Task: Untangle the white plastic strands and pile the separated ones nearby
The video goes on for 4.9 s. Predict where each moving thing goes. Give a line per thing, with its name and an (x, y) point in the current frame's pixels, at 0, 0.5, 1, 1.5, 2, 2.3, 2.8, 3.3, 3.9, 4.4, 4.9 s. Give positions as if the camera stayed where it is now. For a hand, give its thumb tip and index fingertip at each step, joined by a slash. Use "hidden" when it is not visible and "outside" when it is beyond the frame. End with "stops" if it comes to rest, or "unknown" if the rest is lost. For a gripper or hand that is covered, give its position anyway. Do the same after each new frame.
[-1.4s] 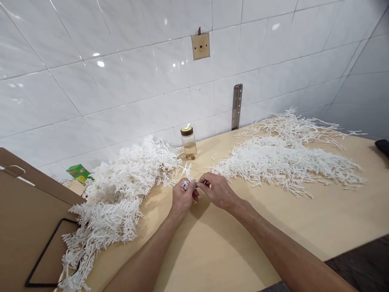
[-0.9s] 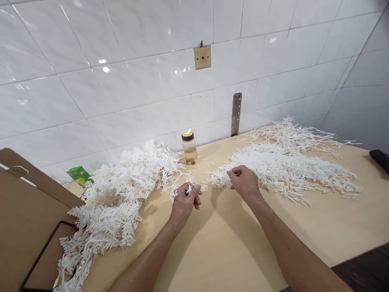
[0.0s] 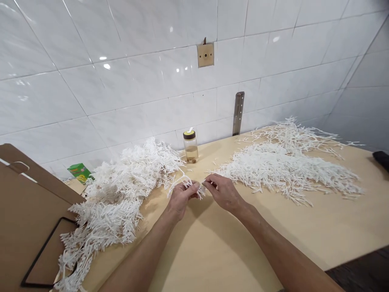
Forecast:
white plastic branched stem: (188, 185) (187, 185) (184, 184) (183, 184) (186, 184) (187, 184) (186, 187) (183, 189) (184, 190) (183, 191) (180, 192)
left hand: (199, 183)/(201, 185) (203, 188)/(194, 197) (197, 182)/(190, 189) (198, 180)/(193, 186) (201, 182)/(193, 194) (203, 185)/(197, 191) (202, 185)/(194, 195) (199, 184)/(195, 193) (196, 185)/(197, 193) (196, 185)/(196, 194) (197, 186)/(197, 190)
right hand: (206, 182)/(206, 187) (205, 180)/(202, 183) (203, 184)/(201, 186) (201, 182)/(203, 188) (205, 182)/(203, 185) (205, 182)/(204, 185) (205, 182)/(204, 187) (212, 177)/(211, 182) (204, 185)/(203, 190) (201, 187)/(203, 192) (205, 185)/(204, 190)

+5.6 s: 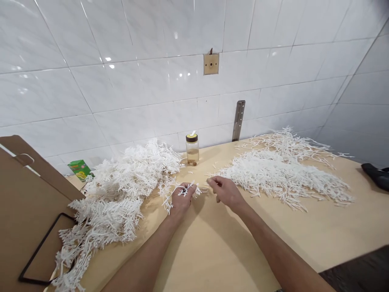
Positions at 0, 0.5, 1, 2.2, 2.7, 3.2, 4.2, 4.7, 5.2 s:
right hand: (209, 180)/(209, 186) (201, 189)/(202, 194) (199, 190)/(201, 195) (209, 187)/(207, 191) (200, 187)/(203, 194) (201, 193)/(202, 199) (197, 188)/(200, 196) (198, 192)/(204, 200) (201, 195)/(201, 198)

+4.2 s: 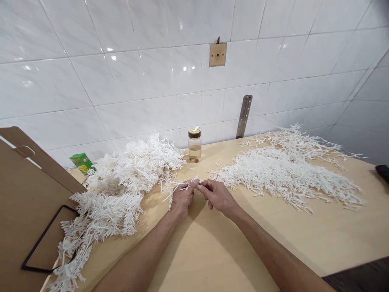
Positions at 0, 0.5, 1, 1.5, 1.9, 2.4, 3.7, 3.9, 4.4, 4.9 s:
white plastic branched stem: (181, 185) (183, 188) (182, 189) (181, 185) (181, 186) (189, 195) (246, 195) hidden hidden hidden
left hand: (199, 179)/(194, 188) (200, 184)/(198, 189) (200, 184)/(195, 190) (197, 179)/(192, 187) (199, 180)/(192, 191) (216, 193)/(213, 197) (208, 197)/(208, 202) (209, 198)/(209, 202) (208, 200)/(211, 203) (200, 199)/(205, 201)
right hand: (198, 185)/(201, 193) (199, 189)/(205, 197) (202, 192)/(202, 195) (218, 178)/(219, 181) (198, 189)/(200, 195) (227, 177)/(227, 180) (267, 163)/(256, 171) (325, 146)/(321, 151) (217, 192)/(215, 193) (196, 182)/(198, 187)

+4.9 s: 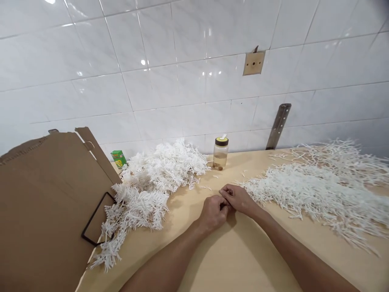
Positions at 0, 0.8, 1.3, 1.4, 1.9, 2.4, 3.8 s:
left hand: (226, 208)/(231, 212) (200, 188)/(203, 184) (219, 201)/(224, 197) (221, 203)/(226, 196) (192, 193)/(197, 183) (199, 195)/(206, 193) (176, 159)/(178, 155)
right hand: (221, 190)/(223, 196) (217, 212)/(212, 199) (240, 181)/(234, 178) (228, 180)/(223, 174) (200, 187)/(197, 178) (227, 190)/(224, 183) (236, 183)/(233, 183)

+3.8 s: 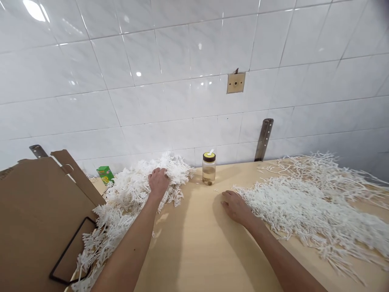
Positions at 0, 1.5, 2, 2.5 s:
tangled heap of white plastic fronds: (135, 203) (144, 202) (145, 201) (149, 193)
left hand: (165, 177)/(167, 171) (163, 177)/(164, 169) (156, 156)/(158, 156) (135, 122)/(135, 123)
right hand: (225, 202)/(222, 201) (176, 202)/(170, 201) unknown

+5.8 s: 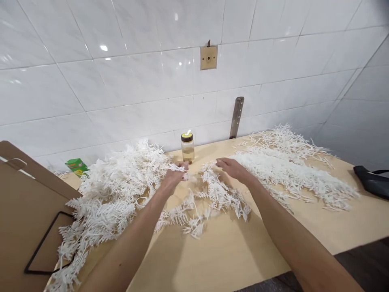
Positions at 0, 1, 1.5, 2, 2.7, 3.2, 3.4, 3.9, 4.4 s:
white plastic leafy sprig: (205, 195) (199, 195) (195, 191) (200, 183) (188, 179) (198, 173) (200, 169) (211, 163) (225, 145)
left hand: (193, 167)/(188, 172) (200, 220)/(208, 204) (159, 204)/(169, 196) (189, 193)/(195, 180) (186, 174)/(185, 173) (189, 196)/(186, 174) (178, 191)/(182, 185) (171, 181)/(164, 188) (180, 193)/(181, 186)
right hand: (220, 162)/(215, 163) (213, 199)/(211, 191) (218, 177)/(223, 177) (208, 159)/(212, 162) (194, 177)/(192, 166) (198, 155)/(199, 163) (210, 145)/(209, 154) (234, 129)/(231, 139) (243, 119)/(236, 127)

